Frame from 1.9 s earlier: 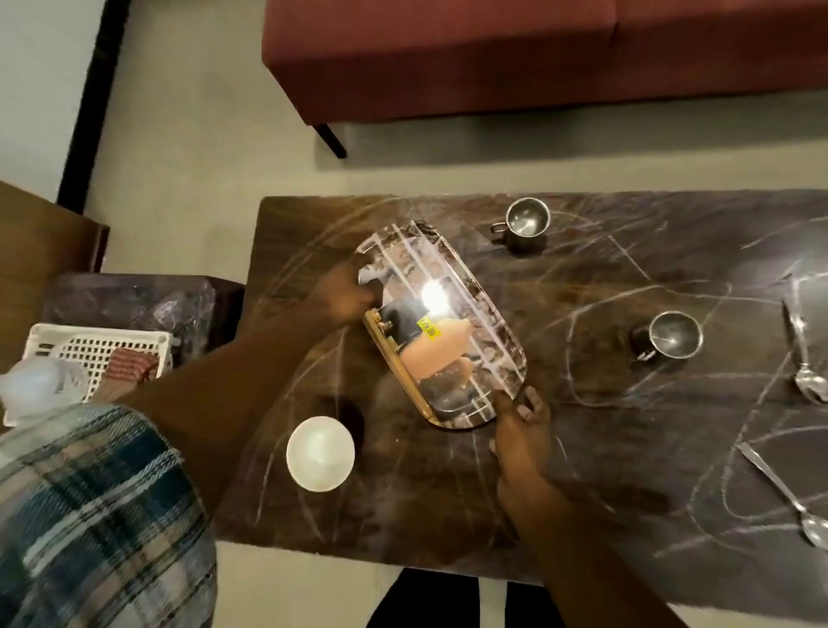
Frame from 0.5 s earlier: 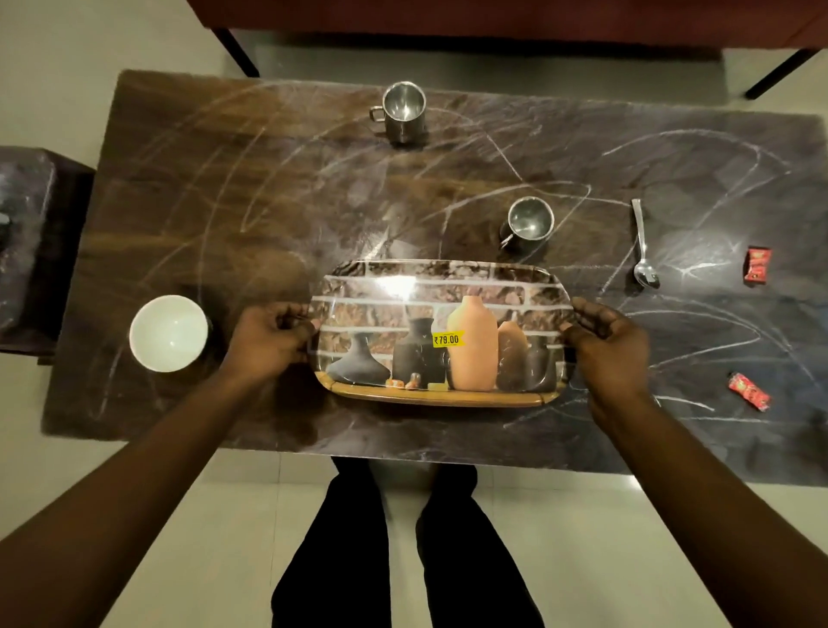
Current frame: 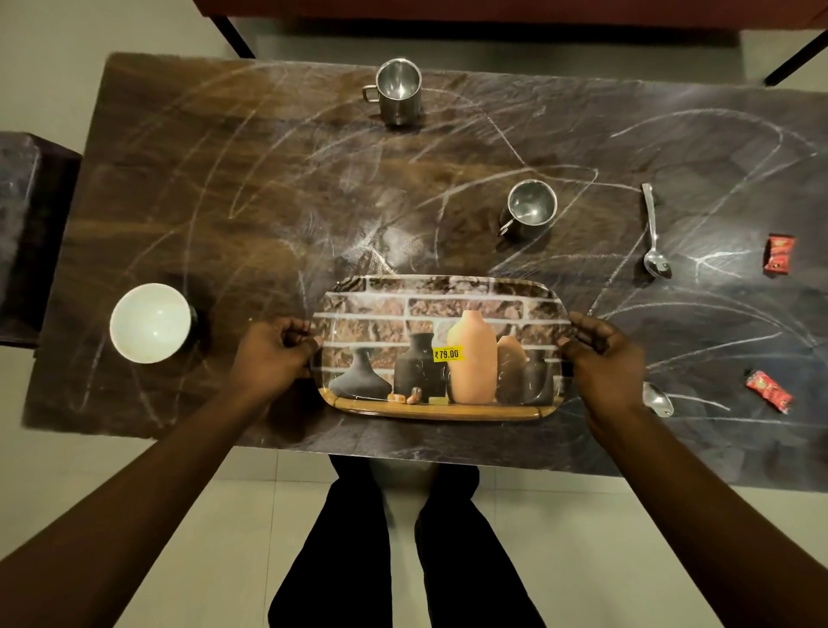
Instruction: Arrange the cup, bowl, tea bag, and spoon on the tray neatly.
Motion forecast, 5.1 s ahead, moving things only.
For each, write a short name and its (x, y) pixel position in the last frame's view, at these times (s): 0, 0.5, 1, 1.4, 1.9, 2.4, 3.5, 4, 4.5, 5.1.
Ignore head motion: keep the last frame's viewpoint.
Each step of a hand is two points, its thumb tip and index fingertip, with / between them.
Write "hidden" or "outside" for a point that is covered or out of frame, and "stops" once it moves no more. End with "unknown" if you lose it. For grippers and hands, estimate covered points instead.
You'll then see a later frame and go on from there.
steel cup: (530, 206) (530, 206) (535, 202) (473, 207) (365, 311) (360, 315) (360, 305) stops
steel cup: (399, 89) (399, 89) (399, 89) (399, 89) (399, 89) (399, 89) (411, 89) (430, 249) (426, 307) (425, 307)
left hand: (314, 344)/(313, 337) (347, 300)/(338, 265) (514, 205)/(521, 198) (440, 219)/(436, 216) (344, 316)/(347, 308) (327, 304)/(318, 294) (389, 96)/(401, 110) (413, 271)/(415, 260) (417, 326)/(412, 313) (415, 335)/(404, 323)
right hand: (563, 342)/(568, 321) (570, 322)/(571, 297) (547, 214)/(537, 210) (488, 216)/(479, 199) (380, 301)/(380, 292) (386, 295)/(386, 289) (425, 97)/(422, 82) (447, 245)/(446, 234) (438, 294)/(433, 286) (441, 295)/(446, 287)

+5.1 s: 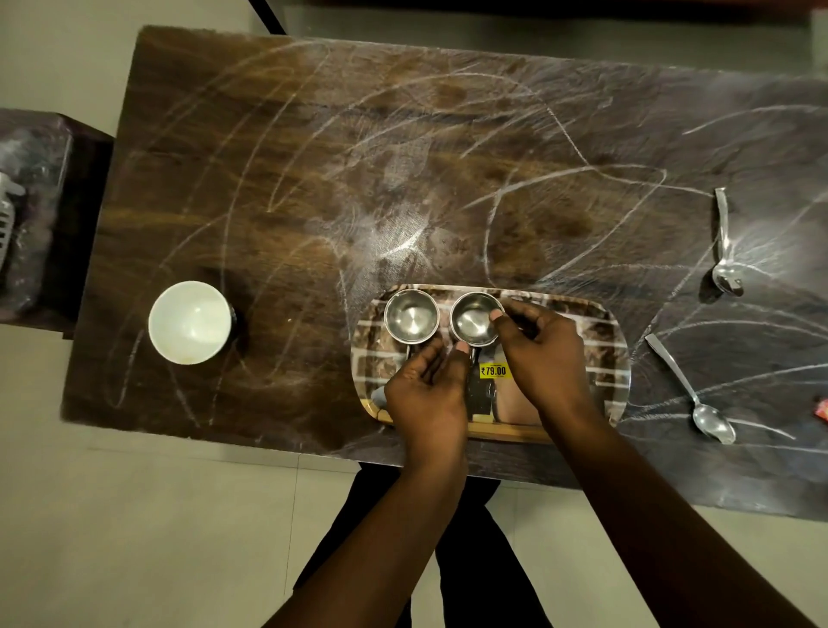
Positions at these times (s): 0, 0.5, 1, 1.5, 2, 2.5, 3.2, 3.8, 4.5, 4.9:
white bowl: (190, 322) (213, 318) (230, 319) (320, 361) (442, 387) (438, 391) stops
red tea bag packet: (822, 409) (822, 409) (822, 409) (822, 409) (822, 409) (822, 409) (822, 409) (819, 412) (779, 400) (595, 346)
left hand: (465, 350)/(453, 336) (204, 330)/(174, 314) (166, 332)/(173, 324) (255, 373)/(261, 358) (394, 389)/(397, 377) (394, 390)/(393, 375) (623, 340)/(641, 332) outside (774, 400)/(779, 402) (591, 363)/(598, 362)
right hand: (495, 308)/(498, 297) (314, 271)/(322, 237) (208, 333)/(229, 298) (342, 366)/(340, 347) (473, 394)/(467, 383) (469, 392)/(470, 380) (778, 350)/(778, 348) outside (817, 409)/(821, 392) (617, 343)/(612, 340)

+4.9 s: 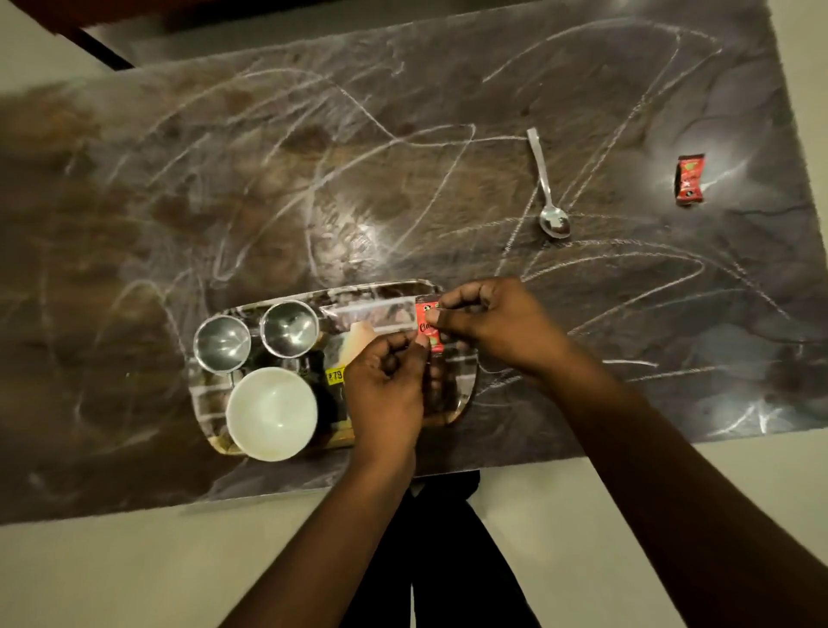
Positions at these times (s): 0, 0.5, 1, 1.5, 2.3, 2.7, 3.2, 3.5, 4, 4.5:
red tea bag packet: (430, 324) (376, 322) (366, 324) stops
red tea bag packet: (690, 179) (690, 179) (690, 179) (690, 179) (661, 172) (548, 206) (413, 317) (402, 317) (400, 315) hidden
left hand: (414, 345)/(419, 342) (376, 352)/(376, 350) (376, 346)/(365, 356) (511, 242)/(502, 227) (672, 154)/(701, 166) (542, 213)/(538, 202) (418, 337)/(425, 346) (412, 334)/(417, 345) (406, 334)/(413, 351) (432, 262)/(432, 274)
right hand: (432, 318)/(434, 315) (376, 312)/(374, 310) (388, 314)/(379, 317) (568, 227)/(570, 226) (673, 187)/(670, 178) (579, 201)/(564, 184) (415, 296)/(402, 291) (399, 292)/(385, 288) (408, 284)/(398, 281) (553, 232)/(569, 239)

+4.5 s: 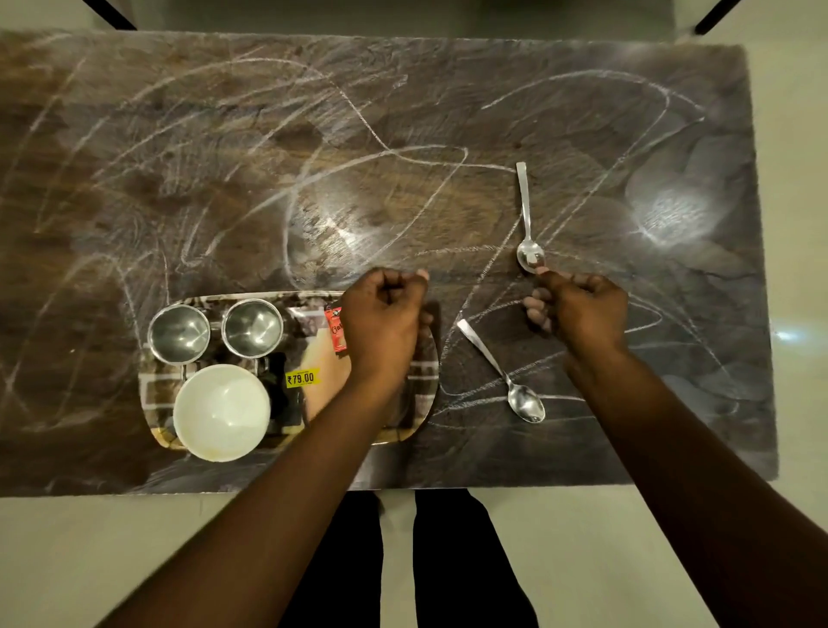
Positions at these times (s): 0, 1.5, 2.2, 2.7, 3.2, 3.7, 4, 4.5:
steel spoon: (527, 220) (362, 368) (354, 365) (349, 374) stops
steel spoon: (502, 373) (502, 373) (502, 373) (502, 373) (507, 375) (485, 365) (381, 396) (360, 398)
left hand: (420, 280)/(419, 292) (351, 369)/(353, 373) (347, 367)/(349, 373) (408, 365)/(407, 365) (491, 352)/(484, 315) (453, 373)/(450, 370) (365, 406)/(369, 410) (342, 407)/(347, 411)
right hand: (541, 270)/(554, 278) (410, 360)/(403, 353) (402, 350)/(398, 348) (505, 360)/(511, 346) (529, 410)/(546, 415) (532, 401)/(537, 400) (441, 400)/(439, 402) (414, 396)/(409, 391)

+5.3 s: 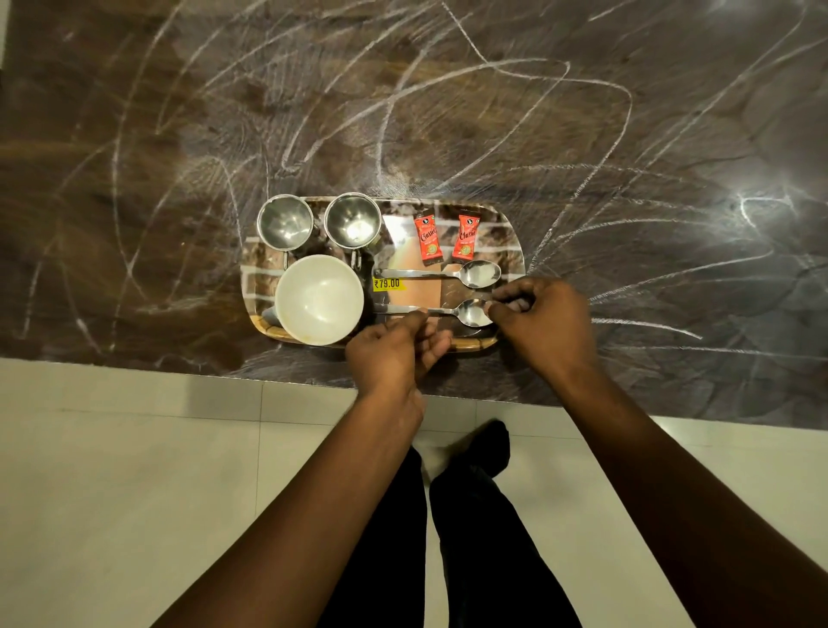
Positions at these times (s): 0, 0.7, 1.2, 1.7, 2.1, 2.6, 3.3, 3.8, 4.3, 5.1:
printed serving tray: (383, 274) (382, 275) (376, 271) (264, 194) outside outside outside (30, 138) (57, 150) (51, 148)
steel spoon: (437, 311) (306, 114) stops
left hand: (420, 315)/(420, 322) (255, 249)/(249, 234) (234, 261)/(243, 240) outside outside outside outside (7, 273)/(9, 272) (36, 269)/(39, 274) outside
right hand: (495, 301)/(495, 296) (515, 262)/(523, 250) (515, 260)/(507, 251) (547, 127)/(523, 108) outside outside outside outside (57, 19)/(49, 22) outside

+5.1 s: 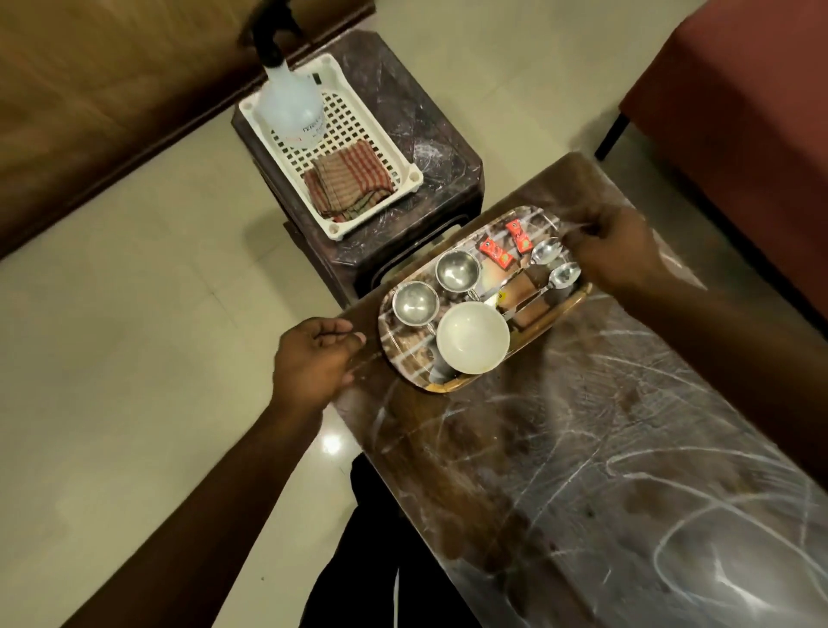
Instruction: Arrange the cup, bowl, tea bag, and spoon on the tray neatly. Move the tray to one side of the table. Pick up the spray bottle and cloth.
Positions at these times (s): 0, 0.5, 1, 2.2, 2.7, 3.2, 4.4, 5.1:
spray bottle with black nozzle: (288, 93) (288, 93) (288, 93) (291, 92) (272, 51) (301, 9) outside outside
red checked cloth: (348, 180) (348, 180) (348, 180) (334, 165) (315, 129) (437, 155) outside outside
left hand: (357, 337)/(349, 332) (187, 215)/(174, 178) outside (285, 43)/outside outside outside unknown
right hand: (569, 234)/(560, 224) (419, 219)/(420, 158) (256, 106)/(294, 62) (345, 165)/(367, 150) (315, 126)/(335, 135) (441, 176)/(444, 149) unknown

